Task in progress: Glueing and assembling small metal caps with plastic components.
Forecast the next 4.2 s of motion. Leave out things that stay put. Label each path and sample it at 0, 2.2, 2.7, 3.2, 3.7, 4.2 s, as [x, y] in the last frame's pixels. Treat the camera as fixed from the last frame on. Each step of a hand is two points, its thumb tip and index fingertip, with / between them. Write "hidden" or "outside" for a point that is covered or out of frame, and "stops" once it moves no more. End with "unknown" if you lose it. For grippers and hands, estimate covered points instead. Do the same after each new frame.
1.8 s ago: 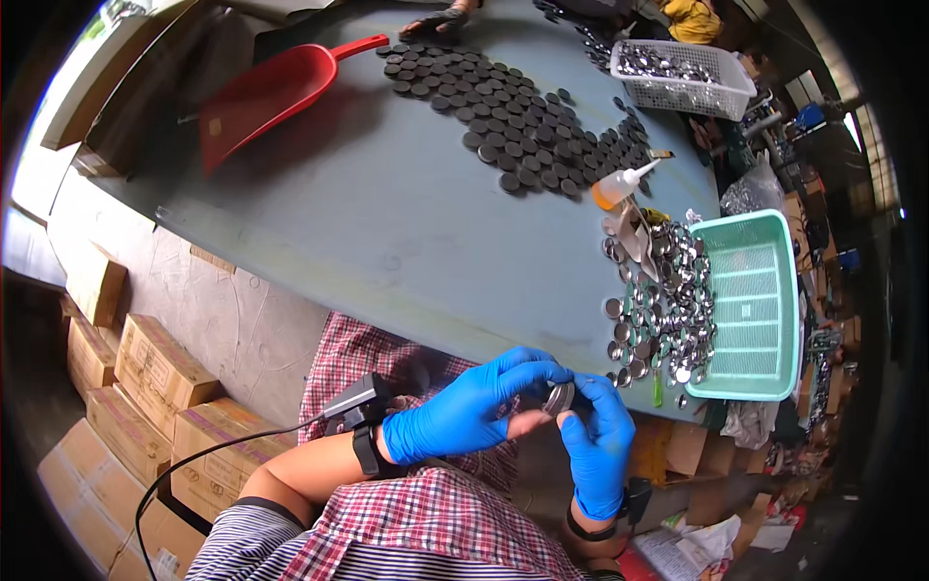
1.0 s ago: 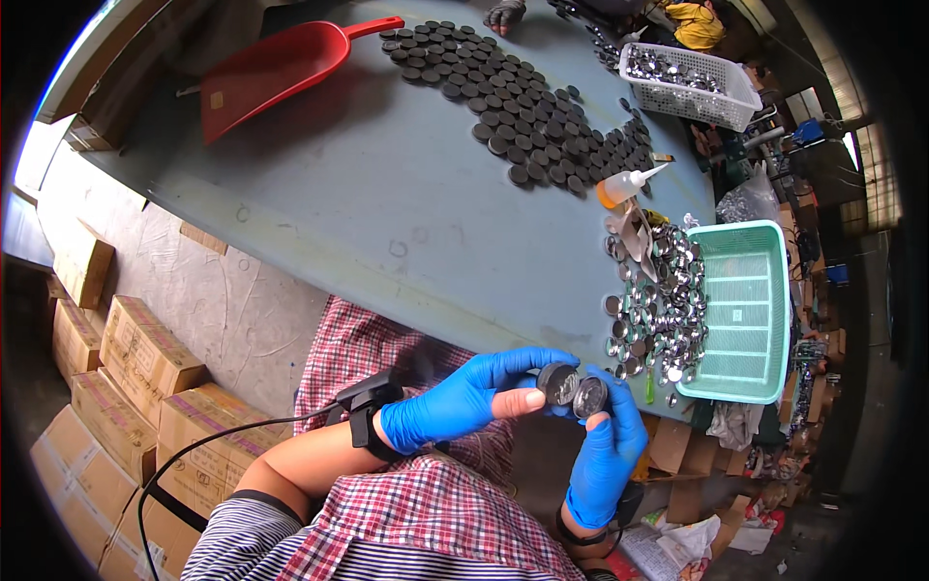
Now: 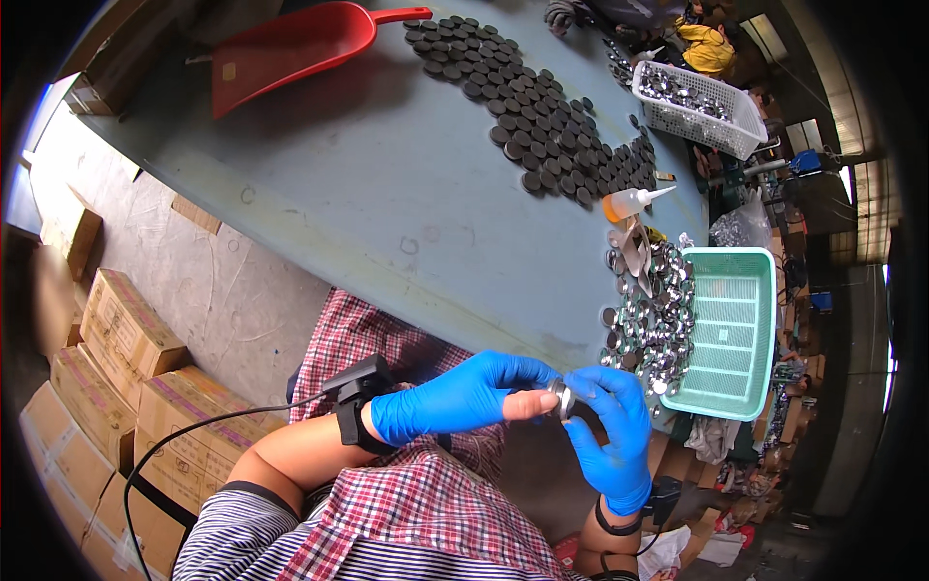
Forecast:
shiny metal cap: [566, 401] [590, 420] [561, 417] [549, 385] [536, 401] [541, 412]
left hand: [551, 397]/[562, 391] [550, 400]/[577, 390] [546, 424]/[568, 387] [549, 417]/[562, 362] [530, 429]/[552, 373] [524, 424]/[552, 381]
right hand: [567, 420]/[572, 380] [589, 432]/[595, 396] [552, 434]/[581, 398] [556, 409]/[570, 373] [536, 411]/[552, 394] [531, 413]/[547, 398]

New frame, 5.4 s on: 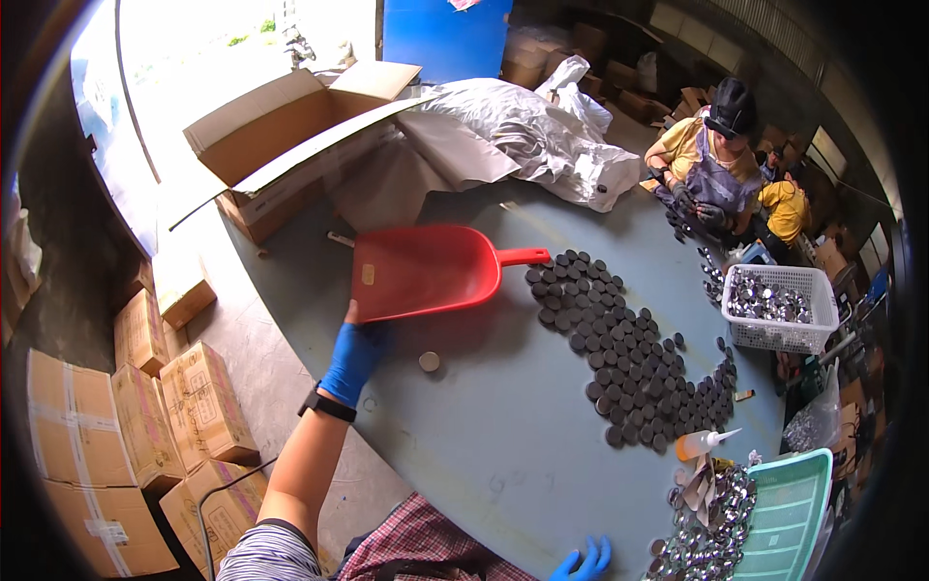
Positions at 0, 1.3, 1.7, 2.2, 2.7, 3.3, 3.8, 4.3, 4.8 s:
red plastic scoop: [428, 270] [474, 142] stops
left hand: [353, 302]/[378, 303] [492, 389]/[502, 389] [478, 481]/[475, 499] [406, 508]/[415, 516] [371, 523]/[377, 526] [399, 480]/[403, 481] [303, 411]/[301, 396] [495, 508]/[515, 494] [424, 371]/[439, 354]
right hand: [579, 552]/[591, 543] [572, 554]/[577, 547] [572, 553]/[576, 547] outside outside outside outside [693, 536]/[720, 538] [699, 542]/[709, 537]

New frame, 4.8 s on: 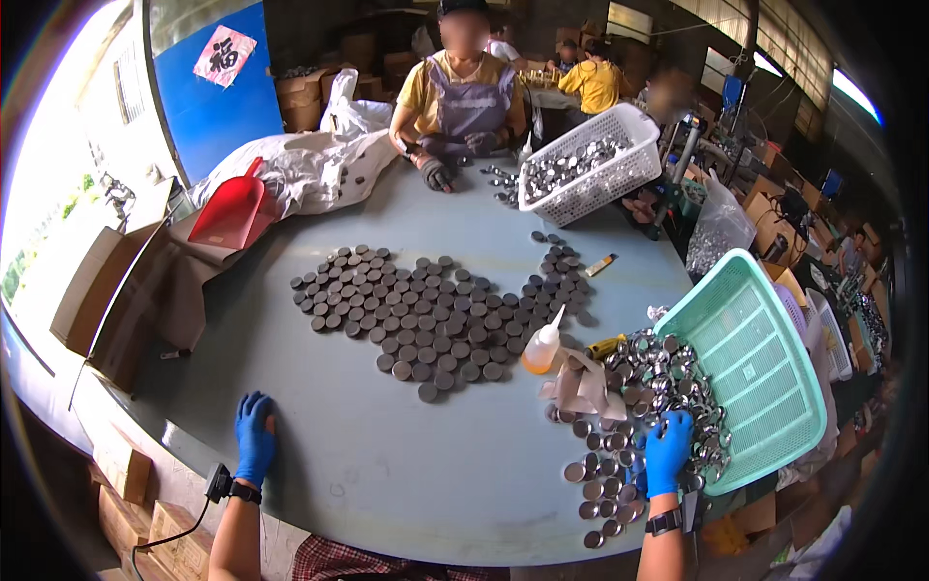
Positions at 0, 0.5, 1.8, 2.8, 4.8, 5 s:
handful of metal caps: [671, 421] [587, 421] [431, 443] [422, 443] [425, 450] [419, 450]
left hand: [264, 416]/[264, 396] [372, 415]/[368, 376] [399, 456]/[401, 421] [421, 491]/[434, 468] [397, 504]/[400, 487] [400, 454]/[400, 436]
right hand: [659, 424]/[669, 413] [577, 420]/[579, 408] [459, 484]/[472, 458] [459, 486]/[467, 471] [481, 460]/[489, 450] [441, 444]/[449, 437]

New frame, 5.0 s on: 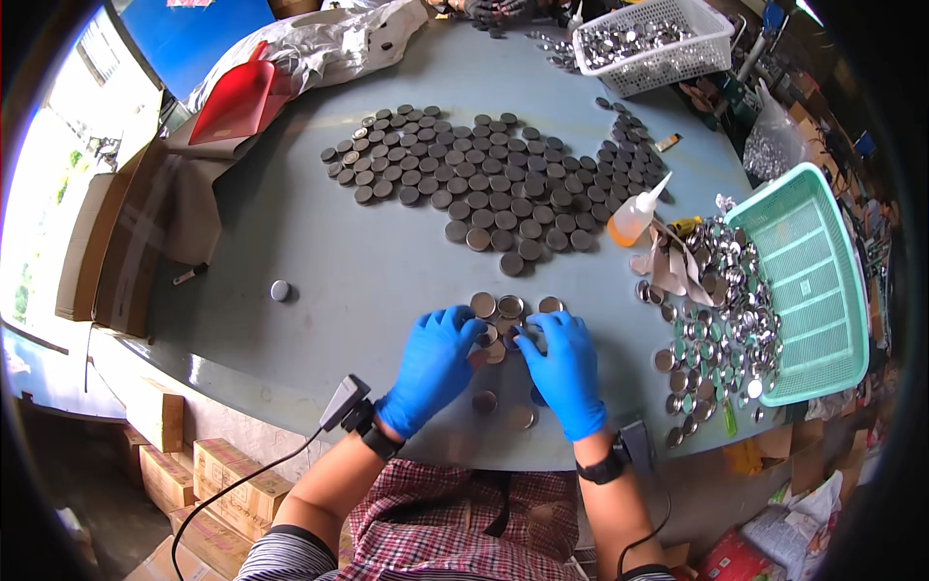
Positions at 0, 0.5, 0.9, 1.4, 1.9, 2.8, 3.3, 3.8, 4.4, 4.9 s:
shiny metal cap: hidden hidden hidden hidden hidden [606, 358] [574, 371] [574, 371] [574, 367] [583, 373]
shiny metal cap: hidden hidden hidden hidden hidden [619, 366] [602, 401] stops
shiny metal cap: hidden hidden hidden hidden hidden [648, 299] [649, 298] [613, 325] [597, 287] [597, 287]
shiny metal cap: hidden hidden hidden hidden hidden [660, 302] [644, 319] [627, 336] [607, 325] [607, 325]
left hand: [480, 355]/[481, 332] [484, 348]/[488, 314] [488, 306]/[491, 297] [466, 350]/[461, 330] [469, 418]/[493, 394] [549, 427]/[575, 403] [565, 443]/[582, 421] [531, 459]/[561, 433] [553, 437]/[583, 389] [548, 453]/[583, 411]
right hand: [528, 339]/[538, 330] [516, 322]/[529, 304] [552, 309]/[567, 281] [579, 375]/[577, 349] [662, 367]/[671, 356] [610, 369]/[628, 359] [645, 318]/[660, 305] [606, 341]/[622, 328] [615, 350]/[628, 338] [727, 373]/[725, 362]

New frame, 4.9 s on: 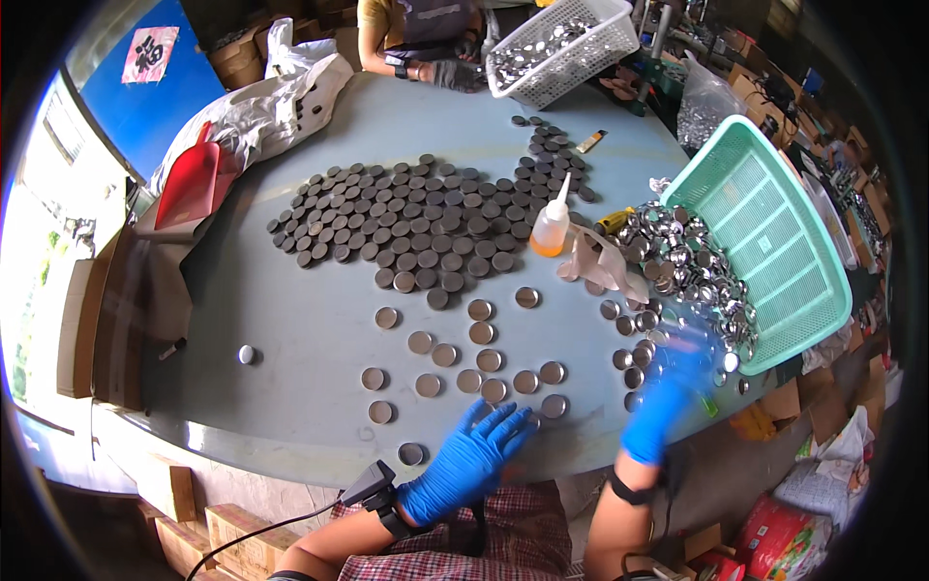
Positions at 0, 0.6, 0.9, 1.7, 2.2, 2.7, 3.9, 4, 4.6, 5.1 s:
glue squeeze bottle: [552, 227] [552, 227] [552, 227] [552, 227] [561, 220] [577, 296] [509, 318] [507, 319] [510, 310] [495, 318]
handful of metal caps: [450, 367] [454, 378] [446, 380] [455, 380] [464, 385] stops
shiny metal cap: [552, 373] [525, 381] hidden hidden hidden hidden hidden hidden hidden hidden
left hand: [509, 463]/[531, 418] [412, 373]/[403, 327] [430, 382]/[421, 334] [440, 455]/[440, 410] [432, 365]/[420, 318] [457, 375]/[463, 334] [444, 355]/[453, 322] stops
right hand: [674, 350]/[671, 339] [508, 350]/[523, 301] [453, 375]/[457, 331] [588, 323]/[550, 315] [581, 224]/[543, 208] [603, 312]/[591, 287] [510, 333]/[530, 309] [506, 334]/[527, 309] [507, 330]/[531, 307] [497, 329]/[519, 307]

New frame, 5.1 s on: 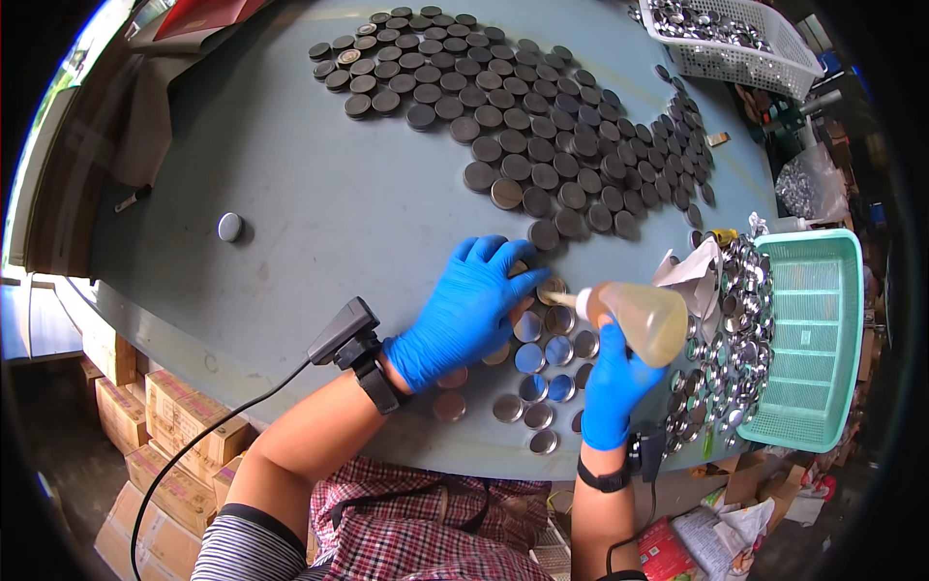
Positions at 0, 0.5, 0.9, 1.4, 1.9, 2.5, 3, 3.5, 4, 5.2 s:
glue squeeze bottle: [636, 318] [647, 305] [645, 314] [636, 314] [634, 306] [650, 311] [613, 308] [605, 289] [611, 281] [623, 310]
right hand: [606, 313]/[637, 298] [608, 305]/[638, 295] [605, 313]/[639, 300] [600, 311]/[632, 299] [604, 302]/[634, 289] [612, 304]/[642, 281] [577, 302]/[613, 285] [572, 289]/[605, 277] [575, 283]/[611, 269] [580, 305]/[611, 283]

